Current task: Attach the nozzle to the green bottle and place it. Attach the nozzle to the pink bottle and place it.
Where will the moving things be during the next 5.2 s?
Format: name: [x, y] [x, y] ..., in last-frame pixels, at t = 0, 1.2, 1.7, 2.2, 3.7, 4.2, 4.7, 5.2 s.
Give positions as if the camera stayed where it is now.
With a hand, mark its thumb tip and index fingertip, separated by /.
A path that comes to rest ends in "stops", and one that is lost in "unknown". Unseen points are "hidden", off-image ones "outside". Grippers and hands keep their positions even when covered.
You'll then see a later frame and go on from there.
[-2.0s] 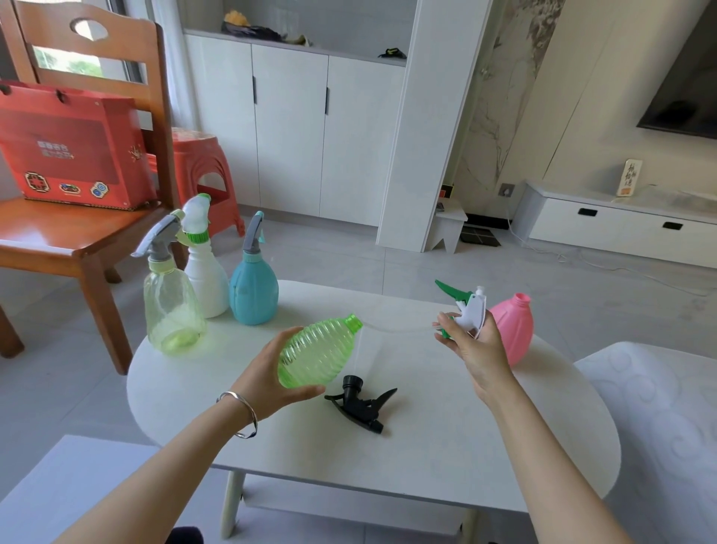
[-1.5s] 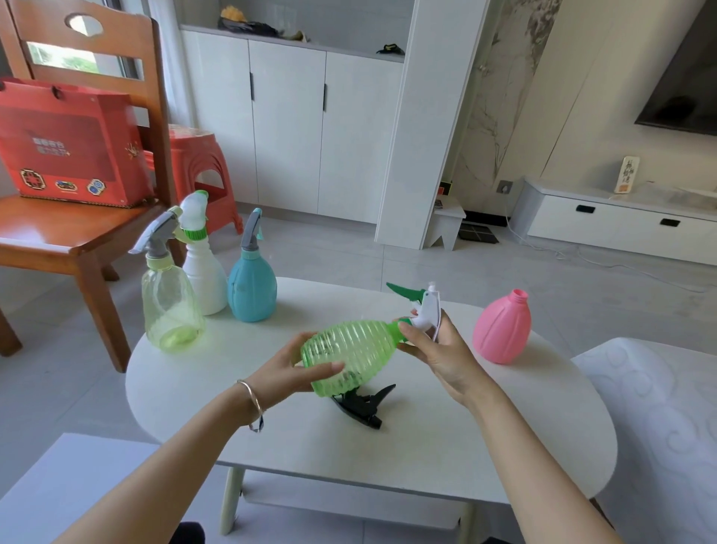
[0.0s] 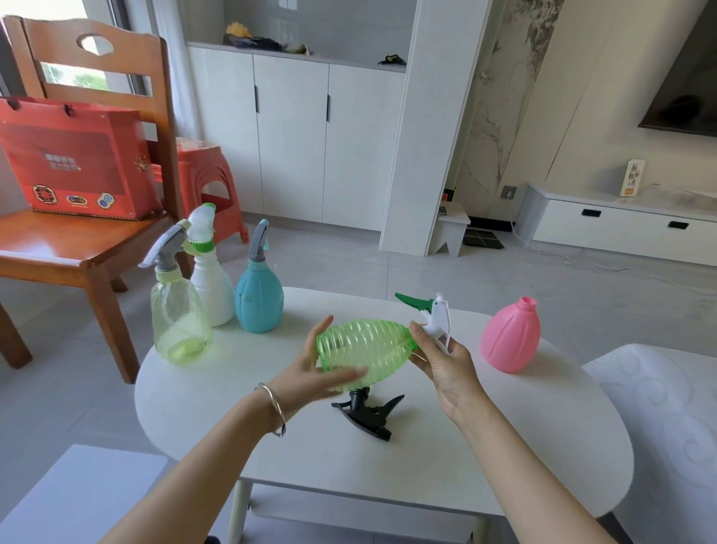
green ribbed bottle: [364, 350] [337, 340] [297, 340] [242, 316] [234, 339] stops
white and green spray nozzle: [435, 316] [411, 293] [347, 273] [276, 253] [229, 278] stops
pink bottle: [511, 337] [511, 337] [511, 337] [511, 337] [511, 337] [511, 337] [511, 335] [439, 321]
left hand: [363, 364]/[342, 315] [325, 326]/[328, 326] [269, 321]/[310, 343] [186, 306]/[169, 289] [179, 321]/[156, 285] [369, 371]/[353, 325] [404, 372]/[392, 332] [396, 342]/[382, 320]
right hand: [410, 326]/[409, 327] [384, 311]/[381, 307] [305, 339]/[314, 300] [230, 329]/[255, 284] [265, 338]/[290, 294] [429, 321]/[475, 279] [490, 342]/[539, 319] [427, 325]/[460, 304]

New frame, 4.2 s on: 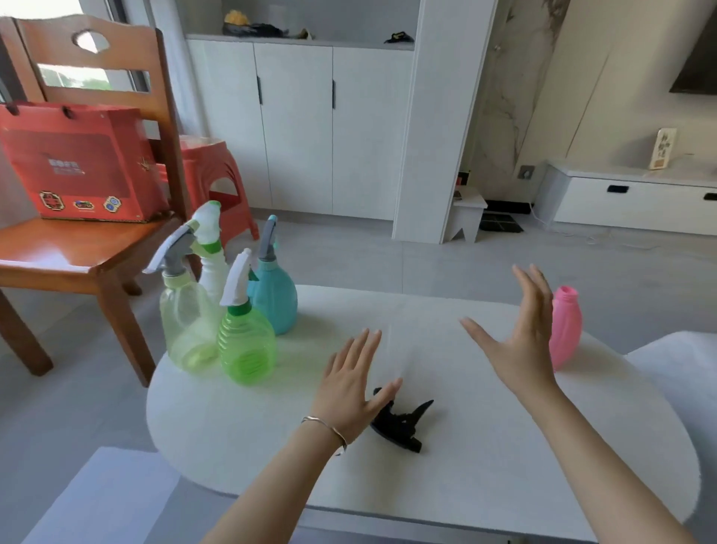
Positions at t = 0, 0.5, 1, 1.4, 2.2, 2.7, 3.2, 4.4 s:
pink bottle: [563, 329] [550, 329] [474, 319] [366, 340] [328, 348] [342, 350] [373, 363] [390, 365]
black spray nozzle: [398, 425] [398, 425] [398, 425] [398, 425] [507, 316] [497, 316] [459, 349] [482, 377]
left hand: [398, 377]/[377, 326] [436, 376]/[420, 332] [427, 346]/[408, 319] [352, 329]/[352, 333] [313, 338]/[314, 340] [328, 337]/[328, 345] [354, 338]/[361, 366] [366, 345]/[373, 346]
right hand: [463, 320]/[514, 271] [527, 337]/[581, 311] [460, 325]/[495, 299] [397, 384]/[406, 342] [519, 313]/[504, 319] [504, 312]/[495, 317] [443, 343]/[440, 331] [456, 366]/[444, 355]

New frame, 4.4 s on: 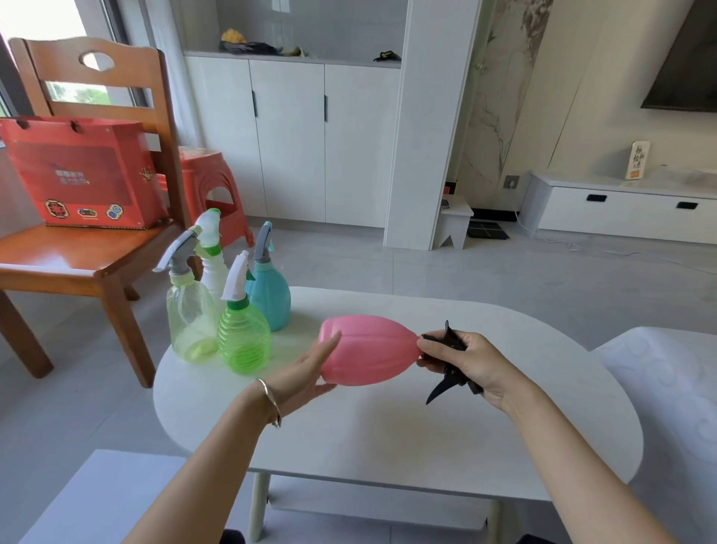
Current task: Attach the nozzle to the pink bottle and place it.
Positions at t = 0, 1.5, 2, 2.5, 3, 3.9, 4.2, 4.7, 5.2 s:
pink bottle: [367, 350] [364, 356] [357, 371] [356, 355] [340, 357] [149, 331] [171, 366] [180, 373] [185, 370]
black spray nozzle: [450, 362] [445, 356] [433, 355] [435, 351] [421, 333] [151, 228] [183, 284] [189, 303] [194, 300]
left hand: [345, 331]/[354, 336] [337, 331]/[352, 343] [344, 349]/[348, 367] [347, 346]/[341, 330] [314, 323]/[337, 341] [151, 375]/[133, 306] [180, 403]/[159, 334] [192, 396]/[164, 346] [200, 392]/[168, 344]
right hand: [422, 347]/[415, 342] [422, 344]/[416, 338] [408, 345]/[410, 341] [412, 340]/[411, 336] [393, 322]/[395, 324] [138, 338]/[176, 283] [161, 378]/[195, 326] [176, 388]/[206, 338] [183, 384]/[210, 334]

